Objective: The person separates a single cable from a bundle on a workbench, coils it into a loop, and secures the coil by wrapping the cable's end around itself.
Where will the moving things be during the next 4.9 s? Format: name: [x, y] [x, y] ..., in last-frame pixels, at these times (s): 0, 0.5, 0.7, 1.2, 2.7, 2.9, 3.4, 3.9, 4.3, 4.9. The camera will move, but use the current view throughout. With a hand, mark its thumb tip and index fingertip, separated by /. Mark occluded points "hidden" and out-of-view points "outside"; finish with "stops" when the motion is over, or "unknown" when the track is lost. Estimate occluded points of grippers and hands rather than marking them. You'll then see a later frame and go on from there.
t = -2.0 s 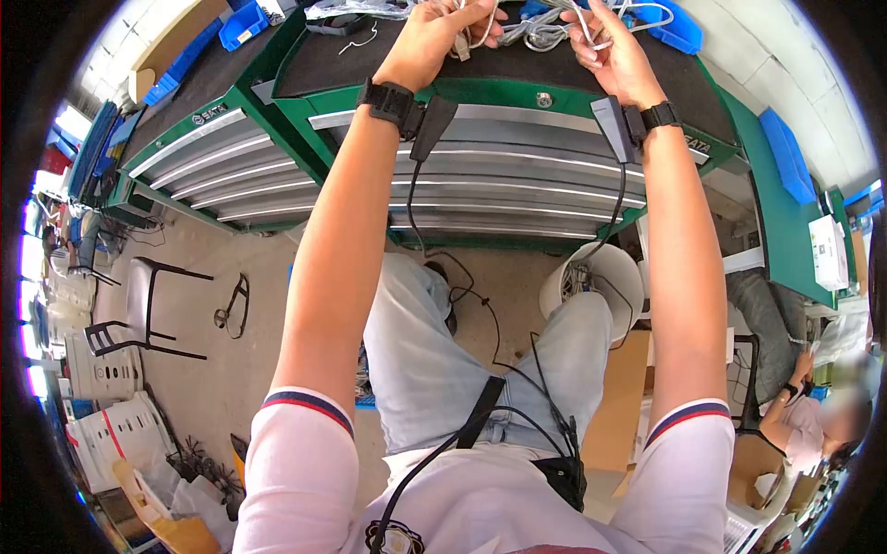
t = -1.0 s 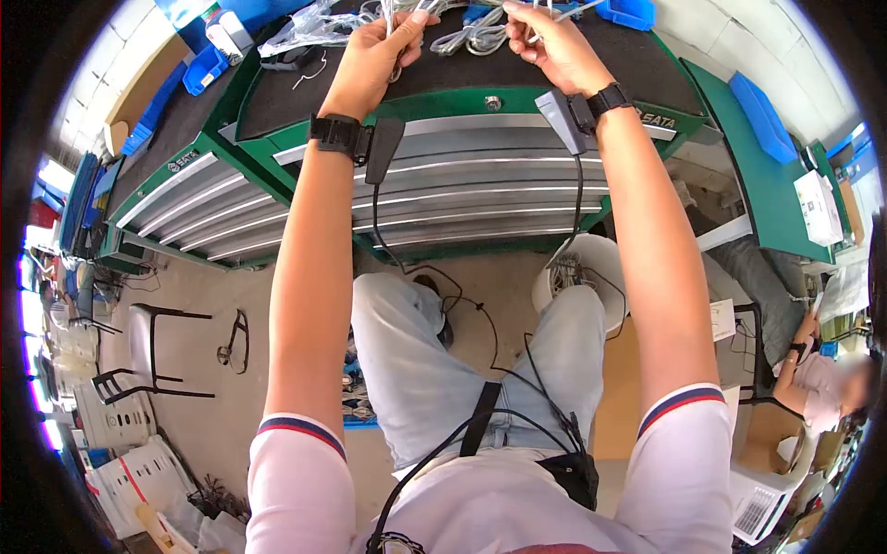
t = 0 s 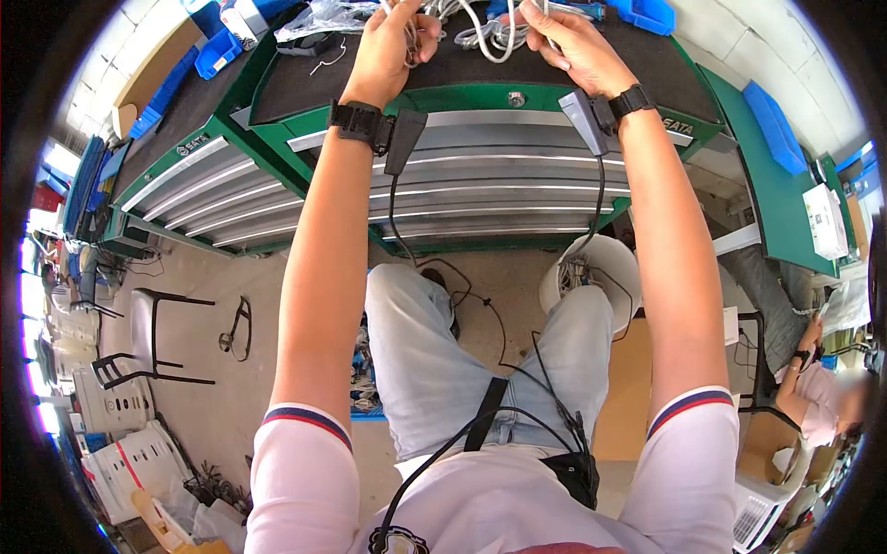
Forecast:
white cable with blue connector: [488, 39] [517, 24] [494, 19] [531, 15] [488, 41] [496, 44] [498, 42] [493, 42] [483, 52] [468, 25]
left hand: outside/[423, 15] outside/[403, 17] outside/[394, 19] [426, 8]/[414, 18] [424, 19]/[423, 16] [429, 16]/[427, 15] [427, 13]/[421, 14] [429, 9]/[424, 19] outside/[413, 16] [406, 4]/[408, 17]
right hand: [526, 8]/[519, 29] outside/[558, 18] outside/[565, 26] [513, 16]/[525, 48] [549, 5]/[568, 28] [553, 7]/[575, 31] [556, 5]/[582, 33] [549, 8]/[576, 28] [518, 13]/[505, 15] [509, 14]/[517, 41]

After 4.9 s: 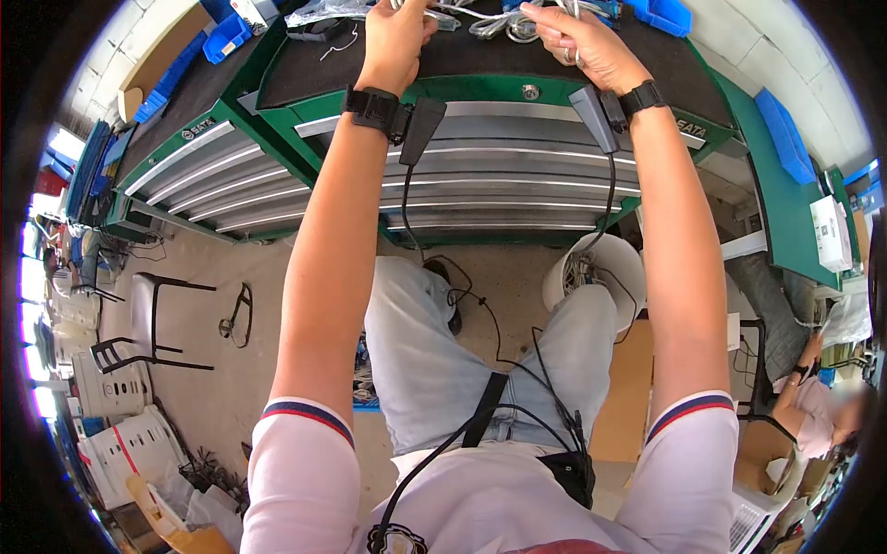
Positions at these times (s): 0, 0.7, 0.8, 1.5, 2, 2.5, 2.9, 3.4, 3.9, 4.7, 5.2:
white cable with blue connector: [485, 15] [501, 21] [500, 21] [503, 19] [505, 21] [504, 41] [519, 13] [525, 13] [516, 25] [503, 20] [517, 26]
left hand: outside/[424, 5] [446, 11]/[443, 10] [444, 8]/[442, 7] outside/[446, 11] outside/[438, 4] outside/[457, 7] outside/[453, 6] [468, 7]/[475, 24] [466, 4]/[480, 21] outside outside
right hand: [528, 6]/[535, 33] outside/[582, 25] outside/[589, 30] outside/[590, 26] outside/[589, 24] [527, 9]/[514, 29] [517, 17]/[541, 47] outside/[569, 10] outside/[579, 10] [521, 24]/[517, 37] [560, 2]/[551, 26]

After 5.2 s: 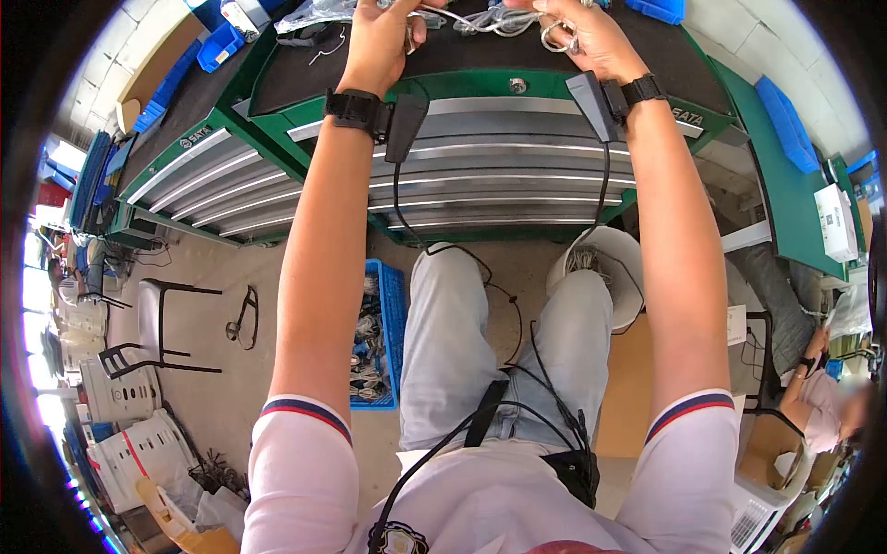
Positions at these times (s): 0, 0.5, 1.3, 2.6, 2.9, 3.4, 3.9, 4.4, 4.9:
white cable with blue connector: [499, 19] [507, 43] [508, 37] [491, 72] [440, 126] [362, 150] [330, 199] [368, 212] [376, 240]
left hand: outside outside outside [520, 113]/[494, 43] [476, 170]/[461, 80] [362, 190]/[378, 129] [314, 147]/[351, 158] [335, 161]/[393, 148] [360, 190]/[380, 251]
right hand: outside/[534, 18] outside/[551, 20] outside/[563, 22] [508, 42]/[482, 51] [455, 110]/[445, 95] [453, 132]/[450, 88] [378, 271]/[394, 260] [390, 283]/[413, 198] [390, 297]/[399, 264]

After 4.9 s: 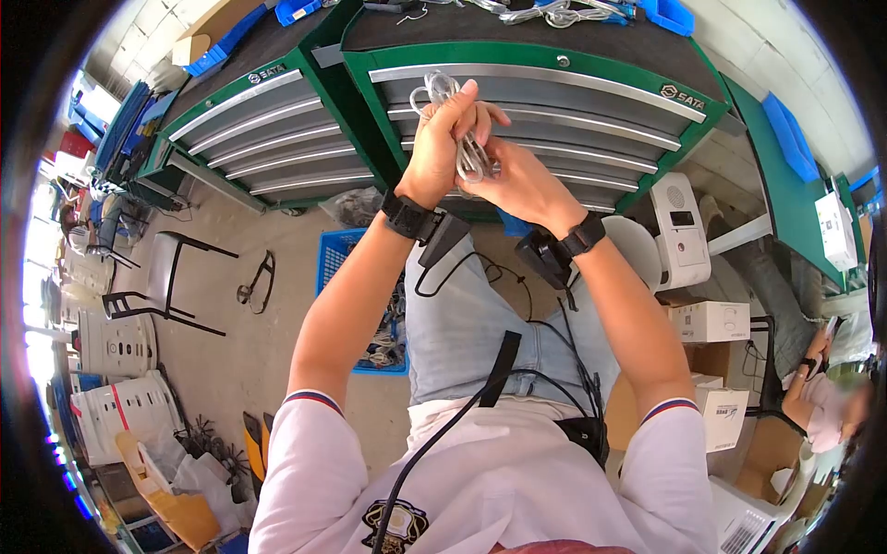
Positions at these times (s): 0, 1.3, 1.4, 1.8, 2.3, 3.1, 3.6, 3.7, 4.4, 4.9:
white cable with blue connector: [462, 130] [475, 135] [480, 131] [508, 112] [522, 108] [506, 130] [496, 163] [499, 164] [460, 206] [479, 162]
white twist tie: [413, 17] [413, 17] [413, 17] [414, 16] [416, 13] [482, 141] [476, 165] [475, 170] [467, 202] [483, 180]
left hand: [464, 86]/[467, 135] [490, 124]/[492, 123] [476, 109]/[499, 108] [404, 17]/[396, 6] [402, 17]/[399, 17] [462, 134]/[470, 139] [481, 157]/[484, 148] [482, 159]/[485, 150] [471, 189]/[454, 197] [440, 145]/[467, 157]
right hand: [462, 181]/[469, 164] [484, 143]/[468, 165] [483, 148]/[470, 163] [498, 134]/[496, 137] [515, 130]/[510, 136] [503, 133]/[488, 138] [486, 176]/[490, 170] [492, 180]/[501, 174] [465, 226]/[480, 226] [479, 152]/[483, 183]

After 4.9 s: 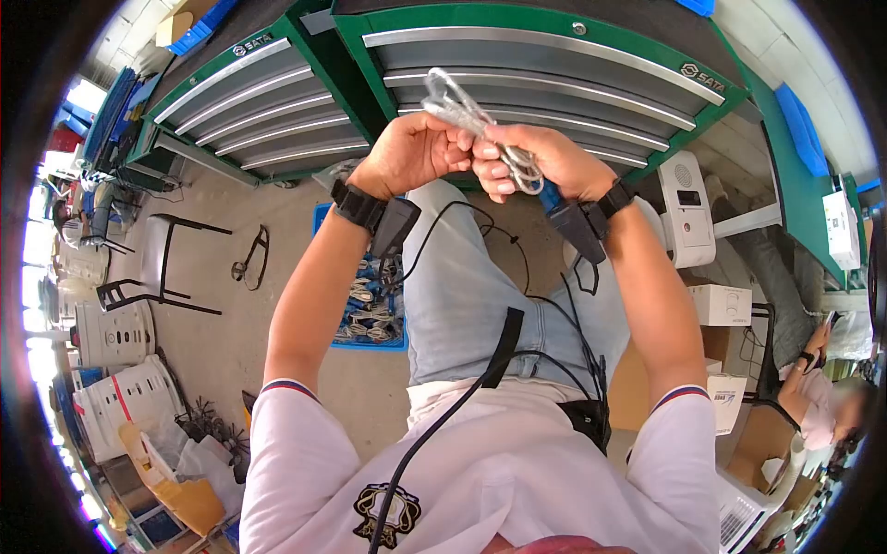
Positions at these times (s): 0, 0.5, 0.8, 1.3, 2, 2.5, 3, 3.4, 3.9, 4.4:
white cable with blue connector: [488, 133] [502, 125] [504, 126] [495, 130] [493, 129] [498, 117] [503, 120] [502, 131] [495, 143] [517, 140]
white twist tie: [492, 154] [507, 129] [505, 128] [495, 133] [493, 132] [496, 120] [498, 116] [500, 137] [496, 131] [502, 153]
left hand: [444, 114]/[474, 127] [482, 115]/[496, 123] [490, 118]/[497, 126] [488, 128]/[496, 128] [484, 123]/[490, 124] [488, 117]/[492, 119] [486, 118]/[487, 109] [488, 134]/[490, 143] [486, 127]/[490, 144] [484, 158]/[486, 152]
right hand: [489, 123]/[493, 157] [504, 106]/[512, 144] [506, 106]/[508, 149] [502, 113]/[492, 152] [500, 119]/[477, 118] [502, 119]/[490, 108] [514, 113]/[490, 115] [505, 142]/[496, 115] [527, 154]/[517, 128] [506, 167]/[502, 150]

